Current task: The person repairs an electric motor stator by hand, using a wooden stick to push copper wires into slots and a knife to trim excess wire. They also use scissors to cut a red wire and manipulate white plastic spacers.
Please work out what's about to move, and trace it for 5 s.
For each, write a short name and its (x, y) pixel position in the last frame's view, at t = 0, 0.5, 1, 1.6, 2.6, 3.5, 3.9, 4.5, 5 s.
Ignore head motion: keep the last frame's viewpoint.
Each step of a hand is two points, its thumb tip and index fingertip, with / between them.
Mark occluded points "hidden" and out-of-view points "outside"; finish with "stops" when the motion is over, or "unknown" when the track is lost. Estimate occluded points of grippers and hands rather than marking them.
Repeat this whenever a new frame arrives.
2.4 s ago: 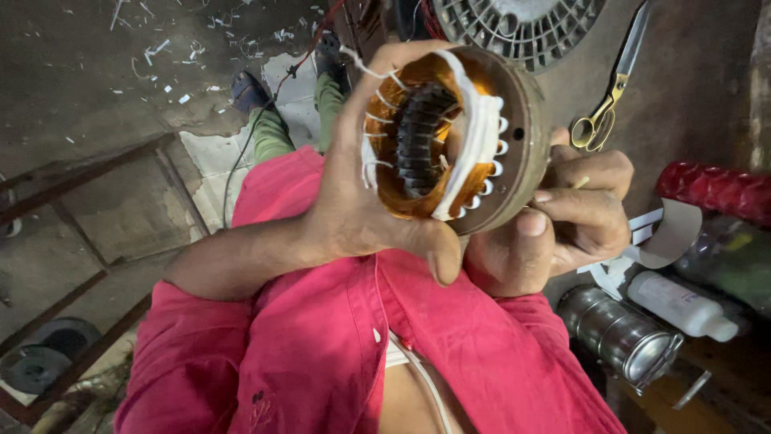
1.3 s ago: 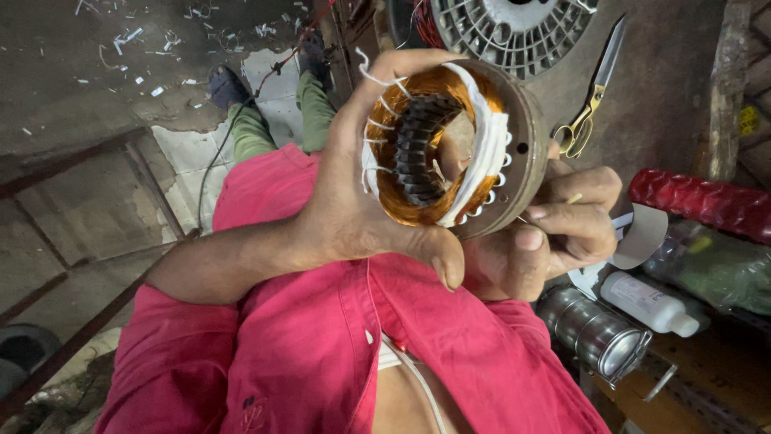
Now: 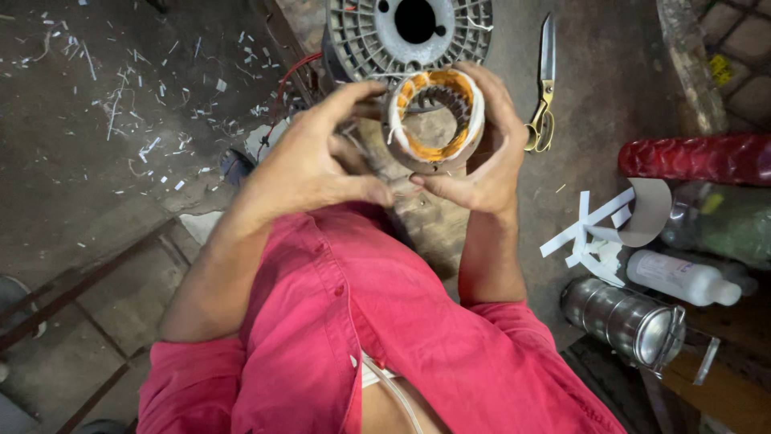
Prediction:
motor stator with copper windings: (434, 118) (445, 104) (444, 98) (447, 81) (442, 97) (420, 107) (369, 115) (380, 80) (397, 84)
thin wooden stick: hidden hidden hidden hidden hidden hidden hidden (551, 253) (515, 255)
left hand: (393, 192)/(382, 86) (365, 164)/(366, 154) (377, 145)/(353, 104) (396, 174)/(392, 174) (396, 233)/(386, 216) (374, 211)/(389, 138) (326, 134)/(376, 84) (337, 159)/(377, 3) (372, 164)/(372, 3)
right hand: (416, 177)/(458, 69) (429, 165)/(472, 52) (430, 166)/(458, 56) (429, 151)/(475, 53) (420, 154)/(484, 64) (404, 171)/(454, 73) (351, 191)/(408, 32) (623, 339)/(551, 293) (622, 364)/(506, 293)

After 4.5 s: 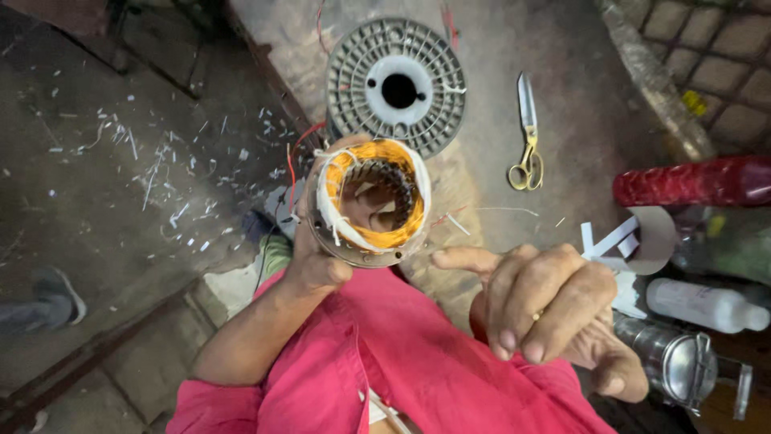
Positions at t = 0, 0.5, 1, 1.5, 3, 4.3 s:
motor stator with copper windings: (370, 201) (384, 198) (370, 199) (369, 199) (382, 211) (370, 208)
thin wooden stick: (536, 316) (502, 325) (467, 290) (485, 264) hidden (452, 246)
left hand: (346, 275)/(359, 140) (374, 269)/(355, 138) (367, 268)/(338, 136) (360, 258)/(343, 149) (405, 288)/(326, 169) (378, 274)/(327, 170)
right hand: (617, 385)/(541, 354) (607, 413)/(502, 360) (557, 378)/(467, 322) (602, 314)/(500, 299) (442, 233)/(451, 225) (428, 272)/(432, 232)

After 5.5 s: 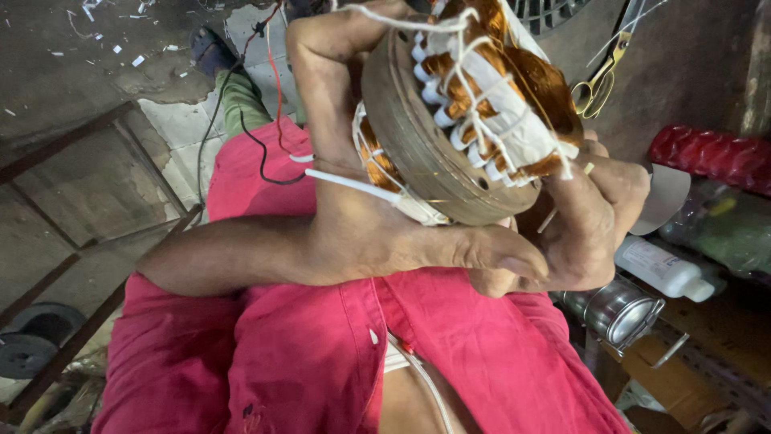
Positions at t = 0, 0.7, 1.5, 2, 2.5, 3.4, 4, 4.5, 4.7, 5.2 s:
motor stator with copper windings: (464, 121) (454, 118) (440, 124) (435, 111) (444, 137) (454, 144) (470, 138) (452, 151) (453, 159) (450, 159)
thin wooden stick: (563, 201) (540, 207) (527, 197) (527, 194) hidden hidden hidden hidden hidden hidden
left hand: (511, 286)/(389, 43) (535, 258)/(360, 32) (526, 184)/(334, 47) (546, 214)/(337, 58) (439, 119)/(325, 49) (483, 170)/(442, 141) (474, 121)/(477, 104) (452, 136)/(462, 143) (439, 143)/(460, 160) (450, 174)/(466, 197)
right hand: (507, 245)/(574, 154) (494, 232)/(559, 143) (467, 210)/(520, 132) (479, 199)/(528, 129) (466, 215)/(512, 136) (449, 199)/(478, 139) (463, 211)/(495, 122) (459, 207)/(480, 128) (460, 200)/(480, 134) (458, 219)/(474, 135)

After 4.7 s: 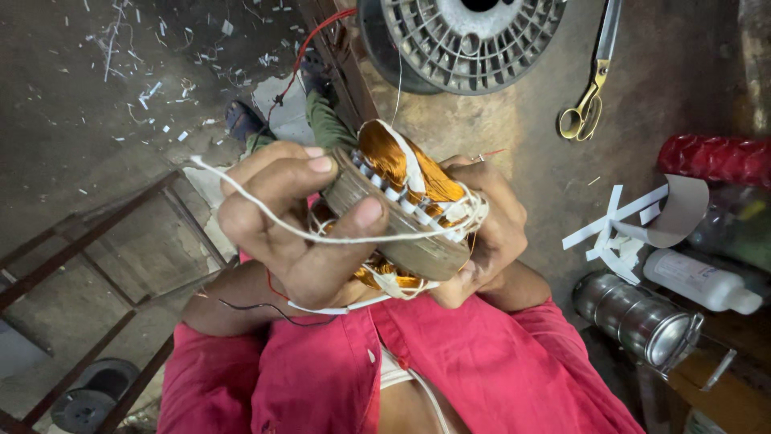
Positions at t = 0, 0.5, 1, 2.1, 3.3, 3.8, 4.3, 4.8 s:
motor stator with copper windings: (401, 211) (400, 212) (403, 212) (414, 224) (401, 259) (264, 120) (266, 114) (289, 122)
thin wooden stick: hidden hidden hidden hidden hidden hidden (438, 174) (421, 200)
left hand: (385, 200)/(382, 214) (400, 223)/(393, 240) (457, 247)/(443, 264) (410, 252)/(445, 316) (384, 287)/(422, 308) (280, 171)/(226, 48) (253, 217)/(277, 81) (277, 218)/(300, 93)
right hand: (422, 244)/(427, 189) (424, 260)/(424, 190) (412, 270)/(405, 185) (424, 261)/(412, 184) (455, 291)/(426, 164) (472, 267)/(450, 148) (444, 231)/(426, 131) (358, 229)/(387, 190)

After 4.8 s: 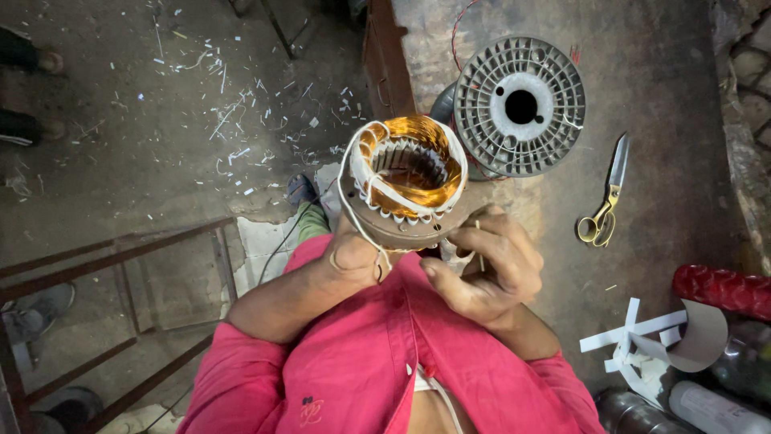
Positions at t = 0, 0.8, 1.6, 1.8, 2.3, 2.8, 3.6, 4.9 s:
motor stator with copper windings: (404, 183) (395, 186) (428, 208) (437, 205) (469, 183) (496, 211) (526, 182) (559, 189)
left hand: (381, 233)/(409, 174) (286, 204)/(428, 160) (343, 208)/(441, 181) (369, 205)/(453, 176) (377, 142)/(463, 172) (372, 213)/(398, 179) (520, 220)/(530, 126) (559, 232)/(564, 145)
right hand: (431, 256)/(459, 233) (456, 298)/(469, 258) (470, 257)/(464, 224) (476, 247)/(473, 225) (524, 191)/(500, 187) (522, 205)/(505, 207) (577, 191)/(552, 167) (658, 237)/(664, 219)

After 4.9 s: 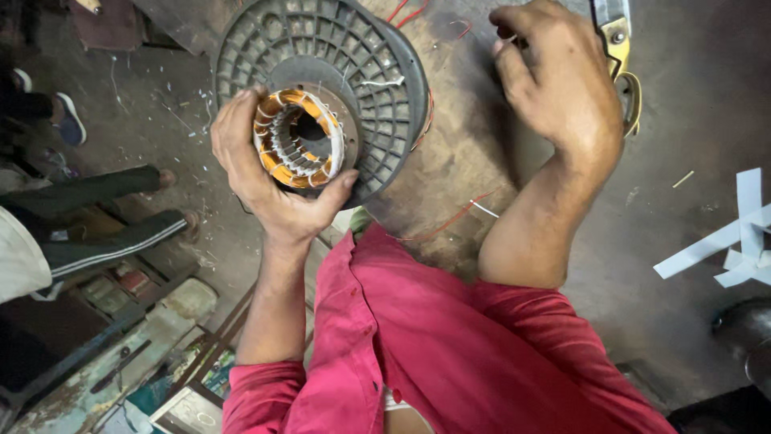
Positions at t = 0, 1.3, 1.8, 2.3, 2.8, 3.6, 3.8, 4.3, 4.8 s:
motor stator with copper windings: (304, 136) (287, 136) (299, 150) (303, 150) (336, 148) (332, 156) (330, 158) (309, 157) (315, 161)
gold-handled scissors: (618, 48) (618, 48) (573, 55) (461, 185) (441, 174) (428, 181) (424, 186) (400, 194) (401, 192)
left hand: (358, 167)/(255, 97) (334, 164)/(240, 97) (343, 176)/(253, 120) (343, 183)/(263, 105) (368, 174)/(339, 116) (363, 173)/(329, 127) (360, 177)/(329, 129) (330, 188)/(324, 126) (331, 190)/(333, 131)

